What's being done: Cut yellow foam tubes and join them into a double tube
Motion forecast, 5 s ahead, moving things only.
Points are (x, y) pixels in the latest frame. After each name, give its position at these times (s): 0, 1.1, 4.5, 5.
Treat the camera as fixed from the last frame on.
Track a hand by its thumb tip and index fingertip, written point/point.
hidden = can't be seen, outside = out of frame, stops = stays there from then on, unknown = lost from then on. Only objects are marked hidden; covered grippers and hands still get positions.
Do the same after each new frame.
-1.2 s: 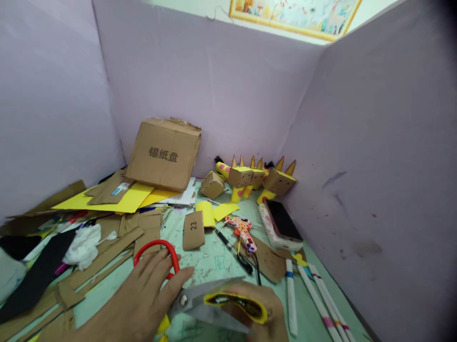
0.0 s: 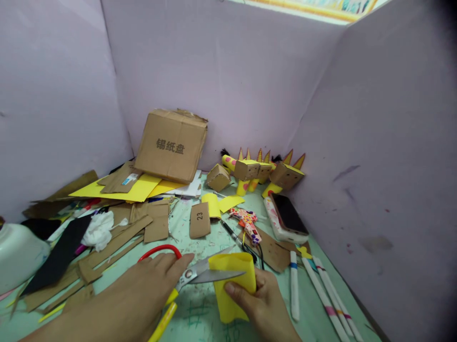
scissors with red and yellow handles: (184, 277) (187, 278) (187, 267) (166, 248)
yellow foam-covered cardboard tube: (233, 286) (233, 285) (226, 293) (233, 266)
left hand: (158, 293)/(193, 262) (158, 282)/(191, 265) (163, 272)/(189, 256) unknown
right hand: (223, 282)/(219, 276) (223, 284)/(223, 284) (213, 281)/(211, 277) (224, 273)/(225, 252)

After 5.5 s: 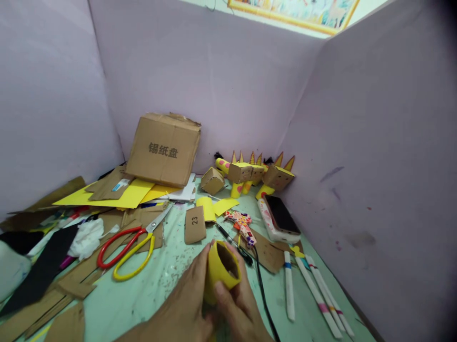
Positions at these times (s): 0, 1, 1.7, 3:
yellow foam-covered cardboard tube: (221, 272) (224, 282) (236, 272) (218, 273)
left hand: (213, 313)/(212, 247) (226, 288)/(224, 290) (212, 276)/(212, 246) (206, 275)/(210, 281)
right hand: (220, 285)/(220, 245) (223, 275)/(222, 275) (236, 263)/(240, 274) (215, 275)/(210, 264)

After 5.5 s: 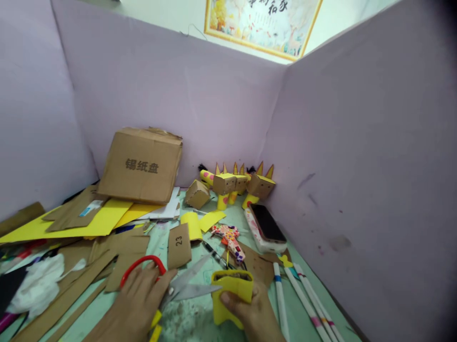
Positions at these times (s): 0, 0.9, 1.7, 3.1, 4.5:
scissors with red and yellow handles: (168, 293) (174, 303) (172, 302) hidden (163, 302)
yellow foam-covered cardboard tube: (232, 296) (226, 300) (226, 300) (231, 304) (227, 309)
left hand: (152, 306)/(178, 274) (140, 330)/(180, 282) (140, 307)/(179, 283) unknown
right hand: (225, 293)/(217, 284) (218, 312)/(206, 297) (216, 308)/(208, 307) (217, 306)/(213, 295) (216, 311)/(212, 302)

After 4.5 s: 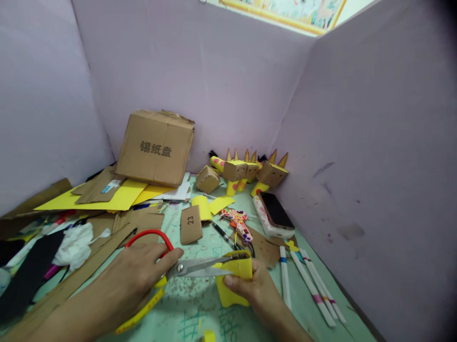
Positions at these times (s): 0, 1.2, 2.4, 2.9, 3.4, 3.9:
scissors with red and yellow handles: (176, 270) hidden (188, 267) (189, 263) (192, 281) (179, 259)
yellow foam-covered cardboard tube: (233, 279) (234, 273) (216, 265) (222, 271) (224, 277) (238, 261)
right hand: (223, 280)/(219, 273) (221, 274)/(219, 266) (213, 309)/(208, 244) (214, 280)/(213, 259) (211, 286)/(208, 270) (229, 263)/(226, 258)

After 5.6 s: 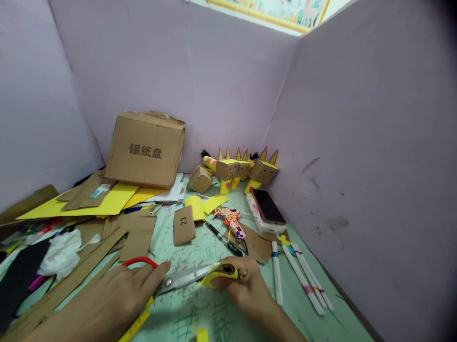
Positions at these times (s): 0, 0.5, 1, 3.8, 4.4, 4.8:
scissors with red and yellow handles: hidden (167, 281) (166, 288) (205, 311) (196, 256) (169, 265)
yellow foam-covered cardboard tube: (220, 276) (216, 279) (218, 280) (226, 340) (227, 274) (236, 260)
right hand: (218, 282)/(208, 284) (215, 285)/(204, 285) (214, 288)/(209, 296) unknown

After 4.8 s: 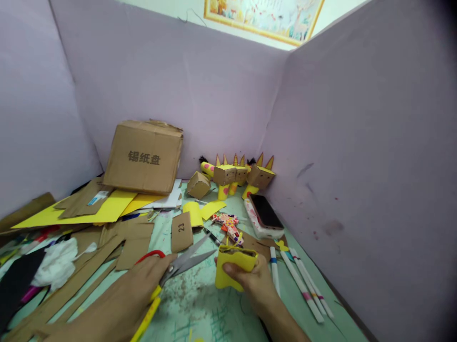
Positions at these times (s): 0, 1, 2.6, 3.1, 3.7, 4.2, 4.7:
scissors with red and yellow handles: (167, 273) (170, 288) hidden hidden (142, 252) (133, 263) (133, 263)
yellow foam-covered cardboard tube: (234, 267) (226, 281) (223, 290) (223, 291) (220, 263) (213, 265) (207, 274)
left hand: (147, 294)/(179, 262) (146, 303)/(180, 274) unknown
right hand: (223, 267)/(220, 257) (212, 291)/(208, 292) (212, 301)/(201, 302) (213, 301)/(203, 302) (214, 267)/(216, 240) (210, 272)/(219, 239) (204, 287)/(205, 258)

